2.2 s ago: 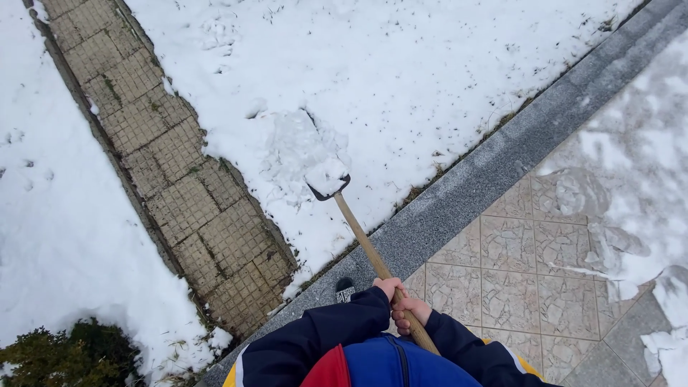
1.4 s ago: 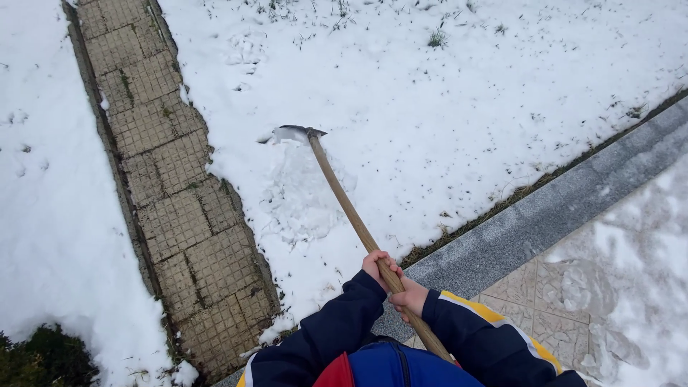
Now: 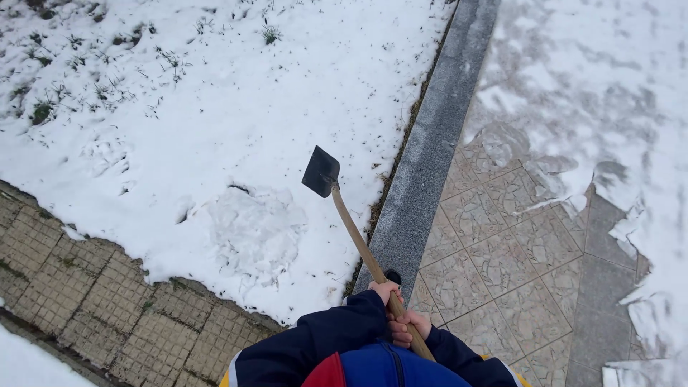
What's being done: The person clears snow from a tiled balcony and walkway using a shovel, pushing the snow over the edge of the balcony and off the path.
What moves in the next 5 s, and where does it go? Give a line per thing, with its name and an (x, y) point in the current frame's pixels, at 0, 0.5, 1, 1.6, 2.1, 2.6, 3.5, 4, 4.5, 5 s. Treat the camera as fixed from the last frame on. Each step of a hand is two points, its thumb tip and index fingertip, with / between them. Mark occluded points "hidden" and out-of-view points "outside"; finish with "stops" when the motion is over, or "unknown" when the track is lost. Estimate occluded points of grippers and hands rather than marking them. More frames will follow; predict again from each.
black shovel with wooden handle: (351, 229) (418, 264) (529, 356) outside outside outside outside outside outside outside
left hand: (398, 288)/(397, 294) (439, 346)/(435, 348) outside outside outside outside outside outside outside outside
right hand: (398, 319)/(391, 317) (423, 373)/(423, 367) outside outside outside outside outside outside outside outside

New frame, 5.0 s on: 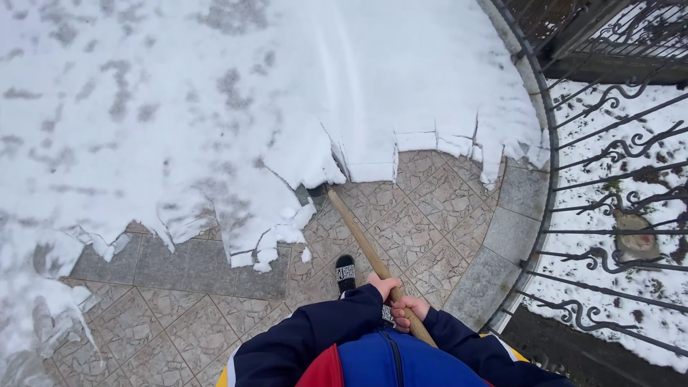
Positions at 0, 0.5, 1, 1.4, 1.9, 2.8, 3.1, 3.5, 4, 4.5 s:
black shovel with wooden handle: (350, 223) (332, 195) (340, 206) (352, 220) (337, 267) outside outside outside outside outside
left hand: (400, 281)/(388, 282) (374, 240)/(367, 246) (384, 262)/(382, 267) (407, 273)/(398, 275) (408, 302)/(396, 303) outside outside outside outside outside
right hand: (395, 306)/(401, 310) (368, 271)/(376, 277) (380, 285)/(382, 285) (407, 300)/(415, 305) (414, 328)/(425, 332) outside outside outside outside outside

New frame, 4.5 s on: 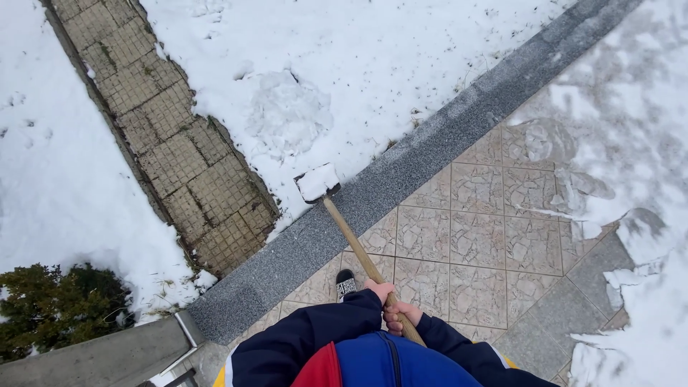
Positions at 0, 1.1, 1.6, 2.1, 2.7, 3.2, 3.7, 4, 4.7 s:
black shovel with wooden handle: (346, 229) (330, 105) (292, 29) (283, 53) (298, 36) (358, 90) (408, 166) (430, 225) (406, 338)
left hand: (392, 287)/(381, 288) (380, 145)/(374, 149) (339, 80)/(336, 84) (334, 96)/(327, 99) (332, 83)/(330, 87) (368, 143)/(363, 144) (387, 225)/(381, 225) (378, 274)/(375, 273) (329, 327)/(343, 315)
right hand: (387, 310)/(394, 314) (380, 165)/(380, 162) (341, 102)/(350, 105) (327, 115)/(334, 110) (330, 104)/(331, 103) (350, 168)/(348, 166) (357, 220)/(357, 228) (355, 268)/(357, 272) (323, 302)/(314, 306)

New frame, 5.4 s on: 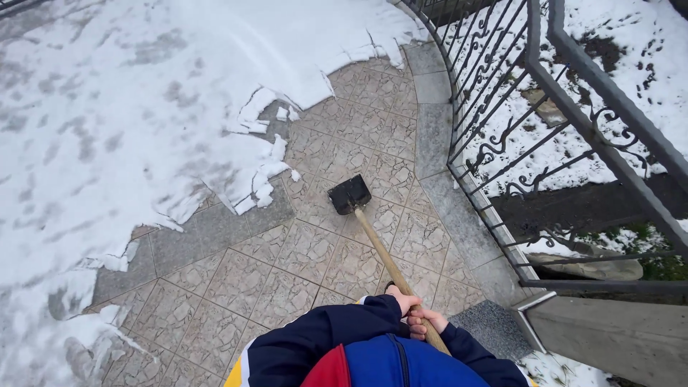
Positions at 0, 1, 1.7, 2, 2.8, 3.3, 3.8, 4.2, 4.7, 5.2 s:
black shovel with wooden handle: (374, 238) (411, 122) (424, 50) (428, 36) outside outside outside outside outside outside
left hand: (422, 298)/(407, 298) (429, 172)/(421, 168) (446, 83)/(434, 90) (455, 69)/(442, 80) (436, 15)/(434, 21) outside outside outside outside (420, 15)/(419, 19)
right hand: (410, 310)/(419, 321) (421, 182)/(425, 187) (439, 97)/(442, 98) (449, 74)/(451, 76) (432, 10)/(437, 11) outside outside outside (445, 12)/(454, 13) (423, 26)/(428, 24)

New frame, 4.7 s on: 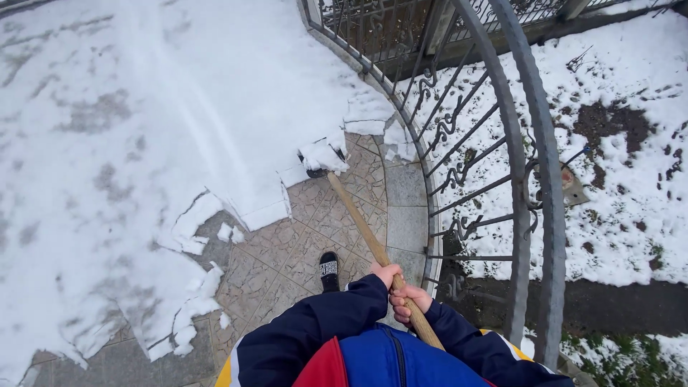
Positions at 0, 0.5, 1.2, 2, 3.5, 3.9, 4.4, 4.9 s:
black shovel with wooden handle: (354, 212) (295, 244) (191, 342) outside outside outside outside outside
left hand: (399, 272)/(397, 274) (358, 286)/(356, 292) (272, 348)/(273, 345) (214, 374)/(222, 377) outside outside outside outside
right hand: (393, 291)/(403, 302) (358, 309)/(364, 309) (283, 366)/(291, 368) (236, 380)/(241, 373) outside outside outside outside

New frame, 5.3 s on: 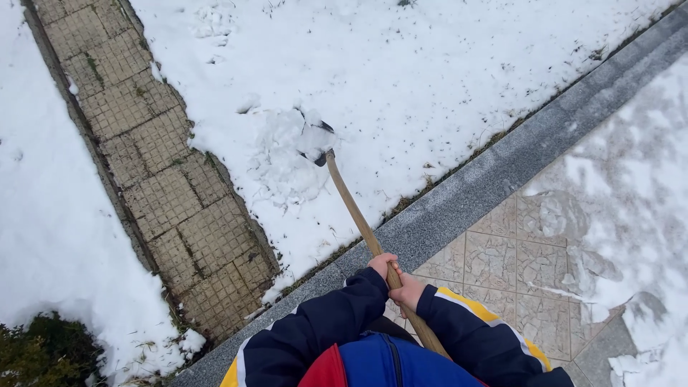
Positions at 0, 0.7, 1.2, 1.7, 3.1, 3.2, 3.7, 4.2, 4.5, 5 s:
black shovel with wooden handle: (350, 203) (331, 146) (317, 113) (355, 151) outside outside outside outside outside outside
left hand: (397, 257)/(395, 264) (384, 200)/(376, 208) (366, 179)/(354, 187) (381, 214)/(375, 220) outside outside outside outside outside outside
right hand: (390, 296)/(389, 283) (384, 241)/(390, 234) (359, 218)/(368, 211) (369, 248)/(366, 244) outside outside outside outside outside outside

